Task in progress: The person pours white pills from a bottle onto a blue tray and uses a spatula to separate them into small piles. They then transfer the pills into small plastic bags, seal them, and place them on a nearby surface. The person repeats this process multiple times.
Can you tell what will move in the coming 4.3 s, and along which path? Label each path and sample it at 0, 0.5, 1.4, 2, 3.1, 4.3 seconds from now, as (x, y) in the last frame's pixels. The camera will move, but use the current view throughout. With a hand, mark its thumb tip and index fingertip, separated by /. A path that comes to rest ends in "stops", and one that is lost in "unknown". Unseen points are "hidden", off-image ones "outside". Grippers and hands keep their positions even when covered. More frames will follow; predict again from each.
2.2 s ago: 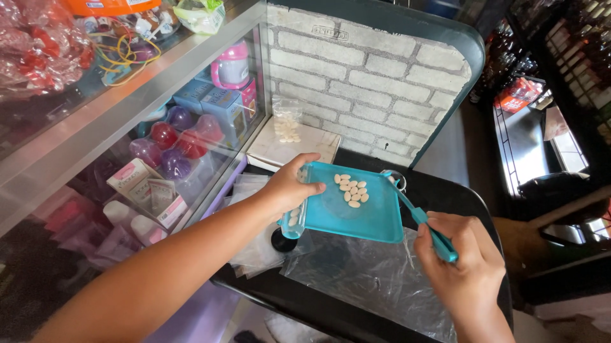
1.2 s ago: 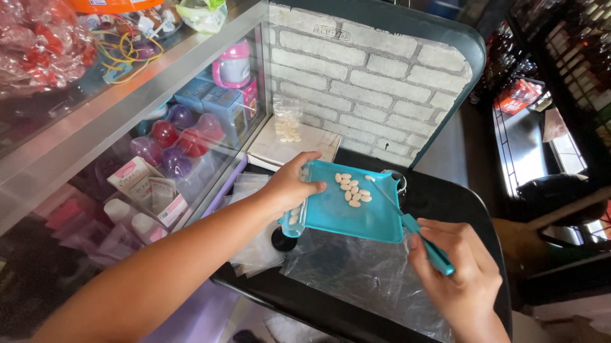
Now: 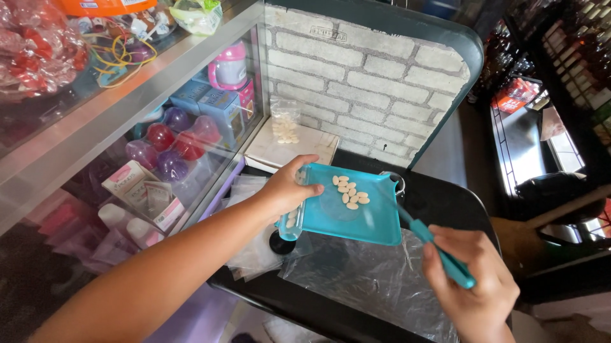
teal-handled spatula: (427, 236) (418, 245) (426, 218) (409, 273) (426, 225) (407, 247)
white oval pill: (362, 194) (372, 189) (393, 179) hidden hidden hidden
white oval pill: (364, 200) (376, 205) (376, 207) (380, 201) hidden hidden
white oval pill: (354, 199) (354, 199) (354, 199) (354, 199) (354, 199) (378, 189)
right hand: (425, 242)/(441, 236) (416, 254)/(432, 246) (426, 225)/(441, 225) (406, 292)/(423, 290) (425, 233)/(439, 232) (402, 256)/(416, 255)

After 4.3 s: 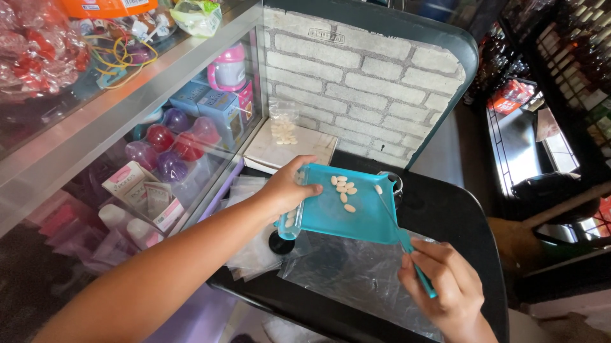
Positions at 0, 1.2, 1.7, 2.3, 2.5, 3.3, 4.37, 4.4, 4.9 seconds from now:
teal-handled spatula: (407, 245) (397, 254) (408, 238) (417, 229) (419, 227) (377, 248) (404, 230) (403, 233) (374, 239)
white oval pill: (352, 191) (358, 192) (374, 181) (389, 180) (392, 179) hidden hidden hidden hidden
right hand: (402, 255)/(416, 253) (393, 264)/(410, 261) (406, 250)/(422, 246) (415, 237)/(430, 239) (417, 235)/(432, 235) (371, 257)/(383, 255) (398, 241)/(408, 240) (397, 241)/(408, 240) (368, 247)/(380, 245)

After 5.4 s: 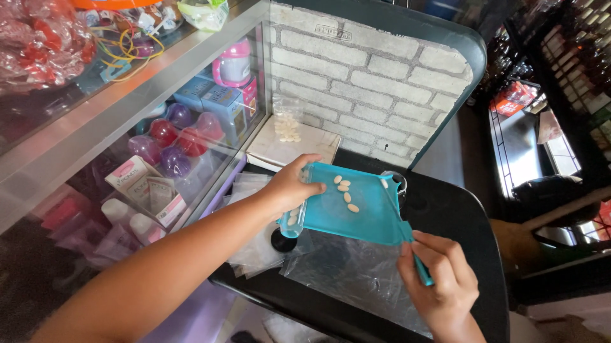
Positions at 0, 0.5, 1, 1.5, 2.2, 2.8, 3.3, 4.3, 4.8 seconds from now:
teal-handled spatula: (408, 235) (417, 230) (401, 250) (387, 239) (415, 230) (420, 225) (367, 236) (411, 230) (416, 226)
white oval pill: (345, 183) (345, 183) (345, 183) (357, 185) (392, 179) hidden hidden hidden hidden
white oval pill: (337, 179) (337, 179) (337, 179) (337, 179) (337, 179) (337, 179) (337, 179) (392, 180) hidden
white oval pill: (343, 188) (343, 188) (343, 188) (343, 188) (343, 188) (343, 188) (344, 186) (358, 190) (358, 190)
left hand: (325, 189)/(321, 158) (326, 189)/(322, 159) (326, 188)/(322, 158) (326, 188)/(321, 158) (324, 188)/(320, 158) (310, 173)/(321, 157) (311, 178)/(320, 157) stops
right hand: (404, 244)/(416, 245) (417, 238)/(427, 241) (392, 256)/(411, 259) (384, 250)/(396, 247) (413, 239)/(425, 240) (419, 232)/(432, 237) (364, 249)/(376, 244) (408, 241)/(421, 241) (414, 234)/(425, 237)

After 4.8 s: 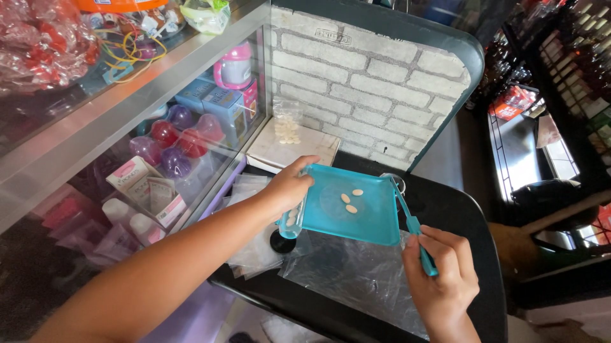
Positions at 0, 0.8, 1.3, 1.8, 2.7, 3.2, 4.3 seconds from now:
teal-handled spatula: (414, 227) (384, 254) (406, 238) (414, 233) (386, 255) (406, 243) (408, 262)
white oval pill: (357, 192) (357, 193) (385, 186) (394, 182) hidden hidden hidden
white oval pill: (345, 198) (345, 198) (345, 198) (345, 198) (347, 198) (378, 187) hidden
right hand: (412, 235)/(423, 238) (380, 272)/(395, 272) (401, 248)/(415, 248) (413, 238)/(423, 242) (385, 272)/(401, 268) (401, 252)/(415, 251) (402, 273)/(419, 271)

